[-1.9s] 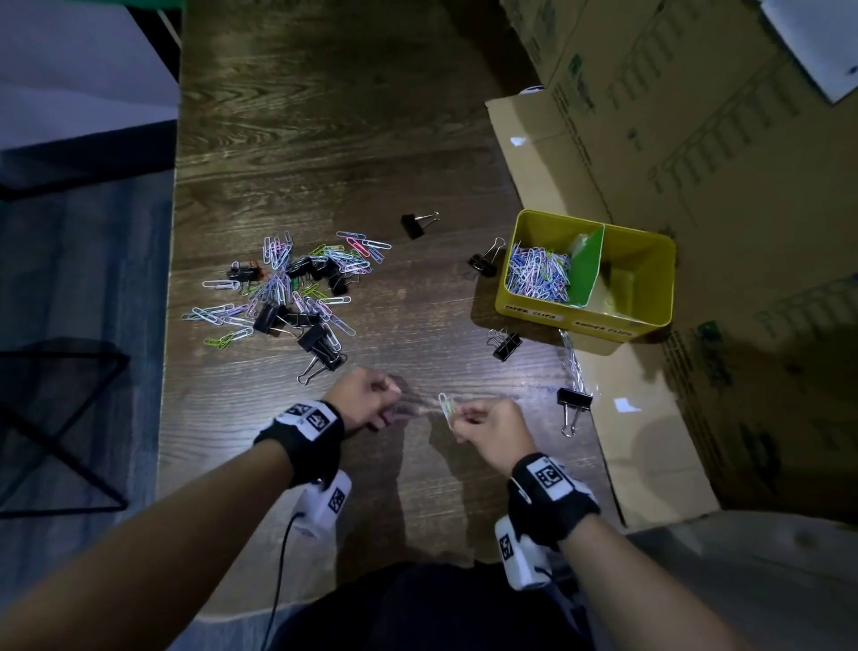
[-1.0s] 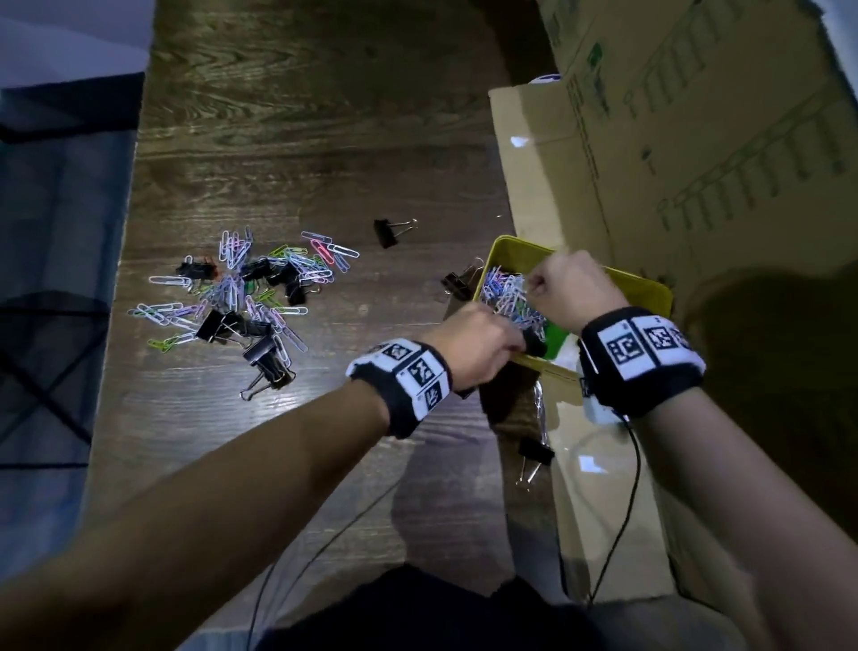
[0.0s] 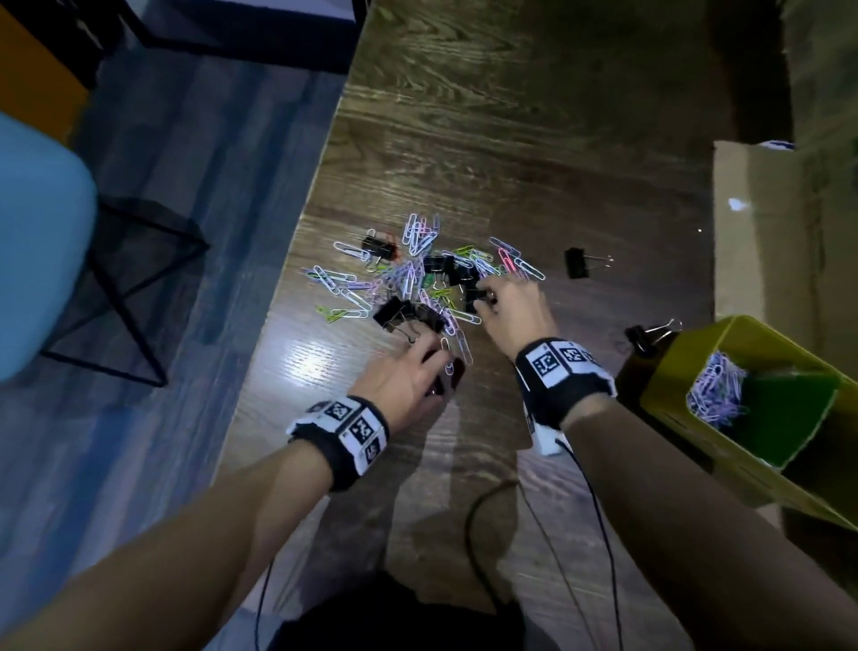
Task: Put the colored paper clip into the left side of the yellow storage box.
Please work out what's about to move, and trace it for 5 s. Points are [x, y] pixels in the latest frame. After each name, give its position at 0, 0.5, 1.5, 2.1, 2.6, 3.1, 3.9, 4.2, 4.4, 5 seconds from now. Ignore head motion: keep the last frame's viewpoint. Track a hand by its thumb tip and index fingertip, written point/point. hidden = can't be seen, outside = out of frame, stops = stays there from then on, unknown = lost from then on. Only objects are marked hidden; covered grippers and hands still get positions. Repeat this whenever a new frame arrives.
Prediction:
bunch of colored paper clips: [413, 275] [413, 275] [413, 275] [413, 275] [413, 275] [413, 275] [413, 275] [413, 275] [413, 275] [444, 286]
black binder clip: [378, 247] [378, 247] [378, 247] [378, 247] [378, 247] [378, 247] [385, 256] [378, 204] [390, 195] [388, 191]
black binder clip: [438, 264] [438, 264] [438, 264] [438, 264] [438, 264] [438, 264] [432, 262] [510, 202] [599, 209] [616, 231]
black binder clip: hidden hidden [525, 310] [579, 344] stops
large black binder clip: [448, 377] [530, 433] stops
left hand: [437, 401]/[444, 360] [483, 392]/[483, 345] [423, 333]/[414, 323] [514, 433]/[513, 416] [429, 347]/[431, 312] [526, 446]/[540, 407] [394, 265]/[391, 248] [372, 186]/[374, 180] [379, 189]/[387, 174] [443, 313]/[435, 271]
right hand: [482, 302]/[479, 286] [580, 366]/[576, 356] [538, 302]/[533, 299] [508, 374]/[518, 342] [497, 439]/[498, 416] [571, 413]/[569, 398] [447, 298]/[426, 266] [518, 238]/[515, 199] [578, 250]/[601, 213] [467, 289]/[489, 256]

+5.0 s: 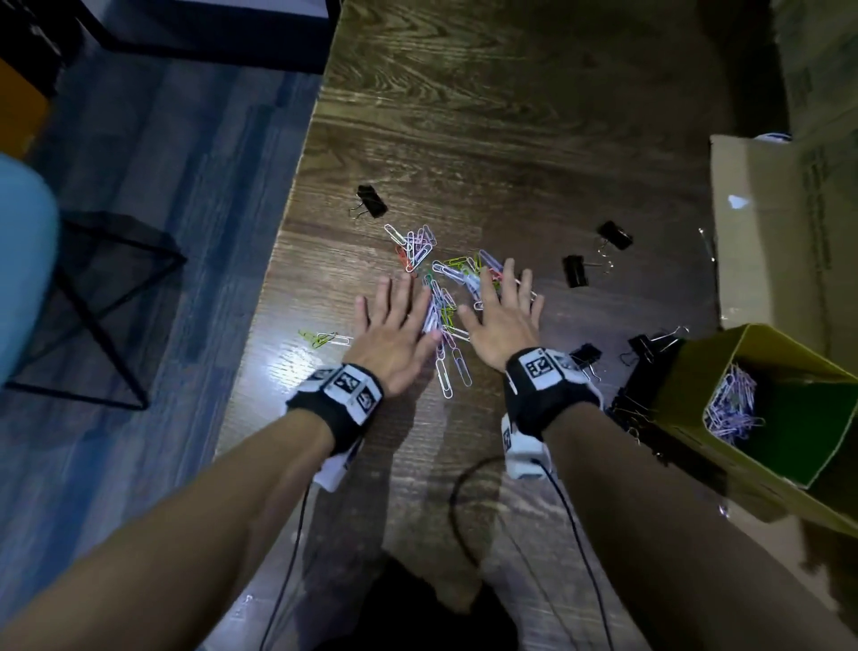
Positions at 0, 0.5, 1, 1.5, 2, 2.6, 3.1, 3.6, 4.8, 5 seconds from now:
bunch of colored paper clips: [437, 302] [436, 333] [426, 391] [434, 394] [426, 454] [421, 471] [424, 481] stops
left hand: [437, 332]/[427, 287] [441, 292]/[443, 254] [361, 324]/[353, 281] [436, 400]/[422, 341] [450, 418]/[451, 367] [421, 477]/[429, 417] [403, 460]/[408, 452] [398, 434]/[403, 420] [682, 382]/[699, 385] [532, 411]/[550, 400]
right hand: [461, 305]/[483, 268] [454, 310]/[478, 271] [439, 313]/[461, 261] [442, 387]/[457, 337] [444, 417]/[463, 374] [433, 482]/[453, 424] [459, 475]/[461, 438] [519, 468]/[534, 423] [745, 408]/[749, 364] [761, 394]/[763, 358]

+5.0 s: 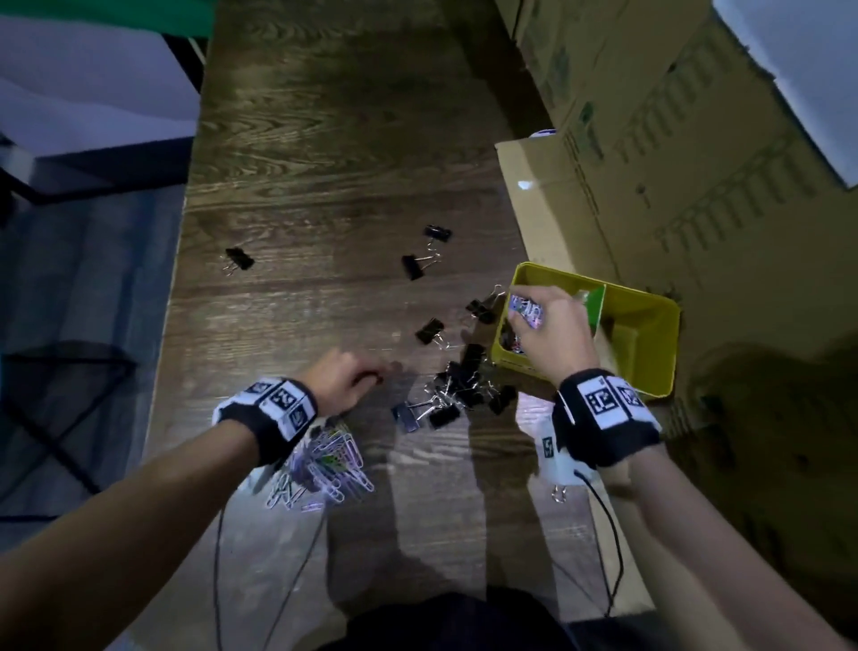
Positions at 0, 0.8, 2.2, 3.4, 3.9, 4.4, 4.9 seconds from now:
bunch of colored paper clips: [319, 468] [325, 468] [446, 385] [499, 317] [507, 325] stops
small bunch of colored paper clips: hidden hidden hidden [299, 484] [320, 446] [362, 485] [368, 481]
left hand: [377, 376]/[395, 365] [314, 489]/[315, 440] [377, 363]/[384, 349] [406, 343]/[418, 324] [325, 456]/[315, 440] [342, 488]/[352, 441] [373, 502]/[370, 451]
right hand: [513, 308]/[512, 284] [344, 486]/[340, 444] [455, 398]/[463, 377] [494, 322]/[502, 295] [505, 536]/[525, 530] [401, 495]/[405, 476] [402, 488]/[381, 441]

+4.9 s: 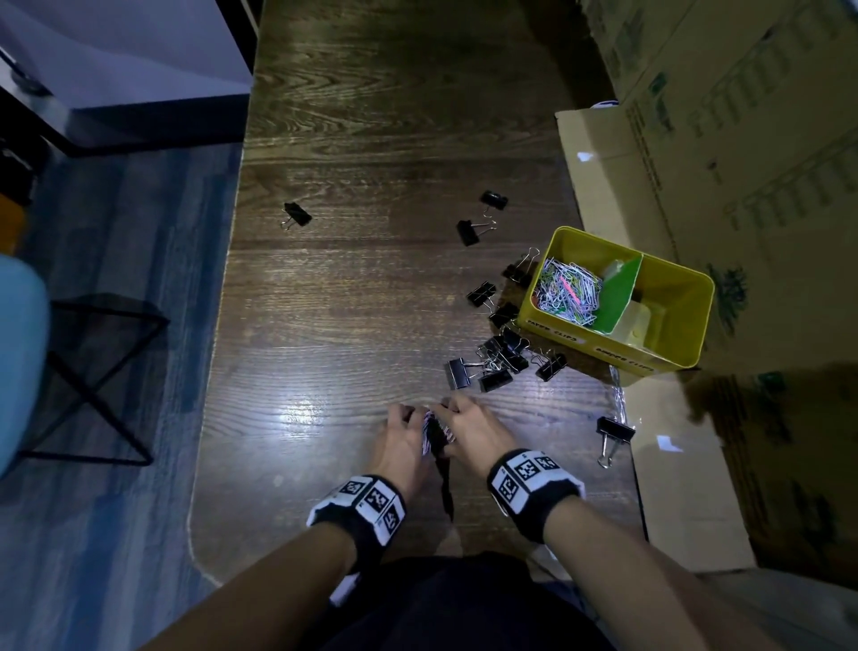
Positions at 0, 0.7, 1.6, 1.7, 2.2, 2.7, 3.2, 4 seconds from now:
small bunch of colored paper clips: [432, 431] [422, 435] [586, 253] [602, 254] hidden hidden hidden hidden
few colored paper clips: hidden hidden [444, 439] [444, 439] [444, 439] [423, 447] [426, 444] hidden
left hand: [425, 455]/[422, 408] [418, 434]/[426, 424] [569, 278]/[575, 266] [583, 275]/[582, 266] [516, 297]/[526, 297] [384, 462]/[385, 438] [427, 455]/[412, 434] [418, 446]/[419, 427]
right hand: [453, 445]/[433, 399] [459, 430]/[452, 427] [605, 285]/[601, 288] [617, 265]/[611, 271] [564, 277]/[565, 264] [464, 434]/[422, 418] [444, 449]/[435, 424] [460, 445]/[455, 436]

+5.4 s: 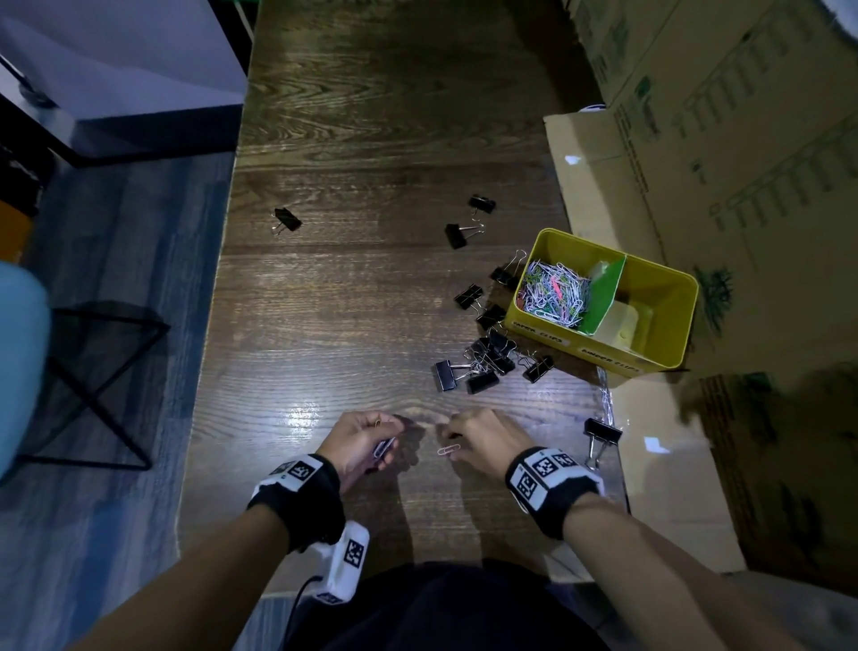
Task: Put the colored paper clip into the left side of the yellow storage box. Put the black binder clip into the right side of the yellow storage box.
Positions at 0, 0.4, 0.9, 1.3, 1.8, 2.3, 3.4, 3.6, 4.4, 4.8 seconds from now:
few colored paper clips: [383, 447] [387, 440] [498, 302] [582, 267] hidden hidden hidden hidden hidden hidden
black binder clip: [602, 431] [602, 431] [602, 431] [602, 431] [608, 419] hidden [473, 373] stops
left hand: [401, 429]/[401, 432] [398, 423]/[403, 429] [514, 274]/[518, 292] [577, 255]/[579, 252] [544, 398]/[573, 386] [464, 394]/[482, 376] [437, 275]/[448, 258] [468, 212]/[472, 184] [507, 283]/[520, 266] [470, 333]/[485, 316]
right hand: [450, 456]/[440, 437] [450, 446]/[452, 452] [595, 267]/[595, 278] [580, 271]/[568, 248] [604, 392]/[597, 393] [478, 390]/[502, 354] [492, 387]/[499, 355] stops

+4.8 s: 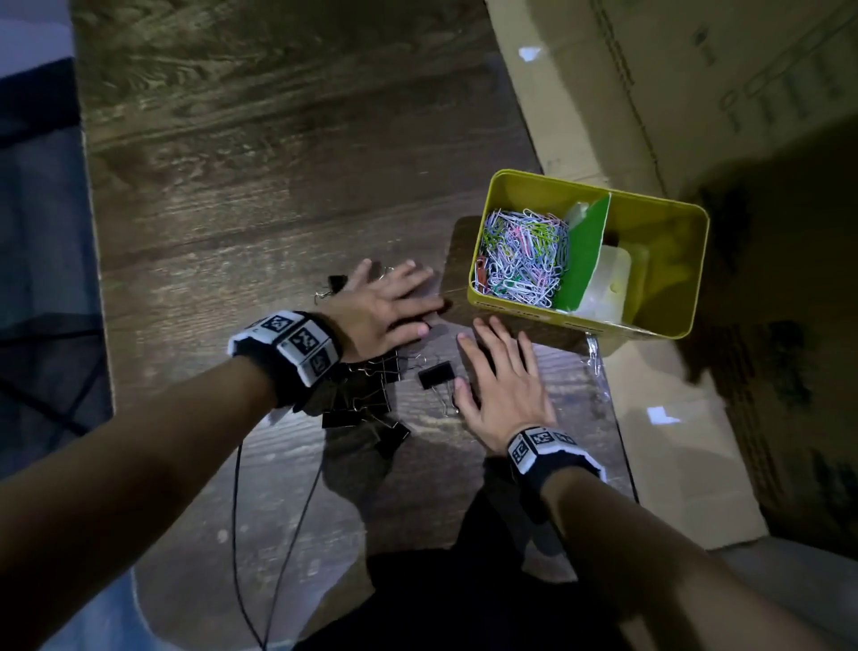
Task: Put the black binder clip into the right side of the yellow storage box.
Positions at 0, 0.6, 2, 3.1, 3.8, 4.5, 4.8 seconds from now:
yellow storage box: [590, 255] [590, 255] [590, 255] [590, 255] [590, 255] [415, 252] [288, 288]
bunch of black binder clips: hidden hidden [277, 363] [364, 341] [636, 244] [462, 253] [462, 253]
bunch of black binder clips: hidden hidden [381, 368] [540, 343] [635, 307] stops
left hand: [425, 324]/[442, 295] [379, 383]/[385, 341] [262, 373]/[240, 367] [376, 340]/[358, 362] [692, 254]/[652, 249] [321, 363]/[320, 376] [264, 419]/[291, 397]
right hand: [460, 381]/[465, 335] [384, 414]/[397, 339] [416, 374]/[359, 342] [523, 328]/[506, 298] [712, 238]/[726, 206] [508, 278]/[520, 219] [379, 290]/[413, 258]

